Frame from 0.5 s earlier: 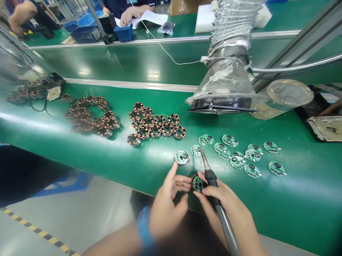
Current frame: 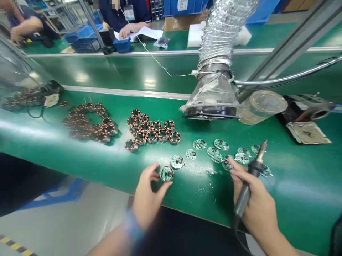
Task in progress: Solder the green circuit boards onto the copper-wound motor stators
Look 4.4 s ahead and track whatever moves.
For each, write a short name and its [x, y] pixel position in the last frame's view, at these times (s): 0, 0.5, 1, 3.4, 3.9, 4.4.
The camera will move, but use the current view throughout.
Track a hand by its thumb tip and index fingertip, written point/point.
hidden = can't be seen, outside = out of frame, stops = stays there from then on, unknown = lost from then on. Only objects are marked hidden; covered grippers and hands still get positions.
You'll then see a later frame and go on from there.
soldering iron: [251, 178] [231, 153] [228, 181] hidden hidden [228, 205]
round green circuit board: [167, 173] [162, 160] stops
copper-wound motor stator: [166, 175] [162, 163] stops
round green circuit board: [213, 152] [213, 155] [201, 186] [190, 184] stops
copper-wound motor stator: [131, 146] [130, 155] [188, 187] [187, 185] [186, 185] [189, 187]
left hand: [168, 183]/[158, 165] [131, 161]/[132, 159] [188, 200]/[176, 184] [181, 194]/[181, 194] [181, 194]/[183, 194] [183, 192]/[181, 192]
right hand: [228, 179]/[227, 172] [209, 159]/[214, 152] [200, 192]/[212, 188] unknown

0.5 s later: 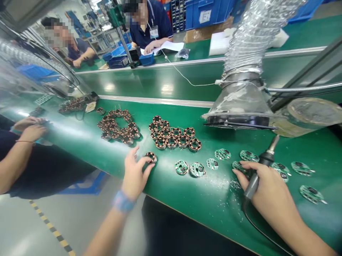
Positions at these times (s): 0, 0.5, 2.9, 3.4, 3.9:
soldering iron: [262, 168] [258, 199] hidden hidden [259, 227]
round green circuit board: [239, 167] [225, 198] [211, 195] stops
copper-wound motor stator: [150, 159] [209, 199] [207, 196] [207, 197] [210, 199]
left hand: [150, 164]/[151, 162] [208, 212]/[196, 193] [201, 205]/[201, 205] [201, 205]/[203, 206] [203, 203]/[201, 203]
right hand: [233, 171]/[239, 165] [223, 206]/[238, 203] unknown

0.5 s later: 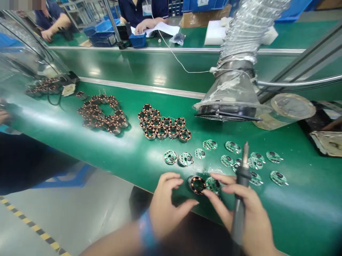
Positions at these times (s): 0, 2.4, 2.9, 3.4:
soldering iron: [242, 183] hidden hidden [239, 207]
round green circuit board: [212, 184] [200, 181] stops
left hand: [195, 197]/[185, 180] [189, 191]/[189, 191] [189, 191]/[190, 191] [191, 189]/[189, 189]

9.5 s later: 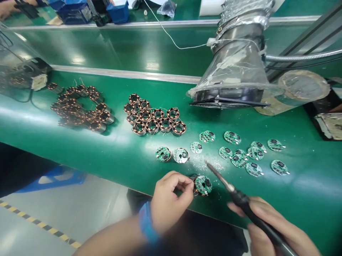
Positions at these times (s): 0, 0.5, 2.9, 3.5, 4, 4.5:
soldering iron: [242, 201] [226, 185] hidden hidden [221, 187] [234, 186]
round green circuit board: [204, 185] [204, 184] [205, 186] [205, 186] [205, 187] [213, 191]
copper-wound motor stator: [196, 185] [200, 186] [201, 188] stops
left hand: [189, 185]/[194, 189] [196, 177]/[200, 174] [194, 188]/[200, 186] [194, 188]/[201, 186] [193, 188]/[199, 185] [200, 192]/[207, 188]
right hand: [236, 217]/[232, 201] [207, 195]/[213, 193] unknown

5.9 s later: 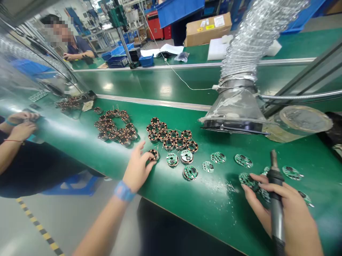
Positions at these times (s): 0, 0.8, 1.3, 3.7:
soldering iron: [276, 186] [214, 200] [226, 200] hidden
round green circuit board: [247, 181] [193, 198] [203, 199] [204, 200]
copper-wound motor stator: [153, 155] [189, 200] [198, 198] [200, 199]
left hand: [154, 161]/[155, 160] [188, 195]/[185, 198] [194, 192]/[192, 198] [192, 199]/[194, 202]
right hand: [243, 188]/[254, 184] [194, 204]/[203, 201] [203, 207]/[212, 202] unknown

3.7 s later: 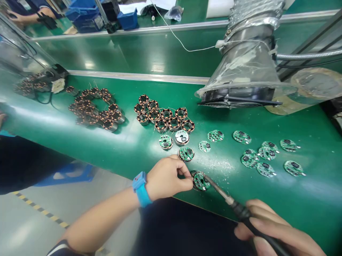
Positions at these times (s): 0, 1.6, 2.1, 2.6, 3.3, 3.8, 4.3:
soldering iron: hidden hidden hidden [236, 188] [222, 184] [220, 183] [224, 186]
copper-wound motor stator: [197, 180] [196, 178] [196, 177] [196, 178] [200, 186] [202, 190] [204, 189]
left hand: [188, 180]/[191, 183] [195, 182]/[190, 186] [194, 181]/[191, 186] [195, 181]/[191, 185] [190, 178]/[198, 177] [193, 183]/[200, 185] [201, 192]/[208, 187]

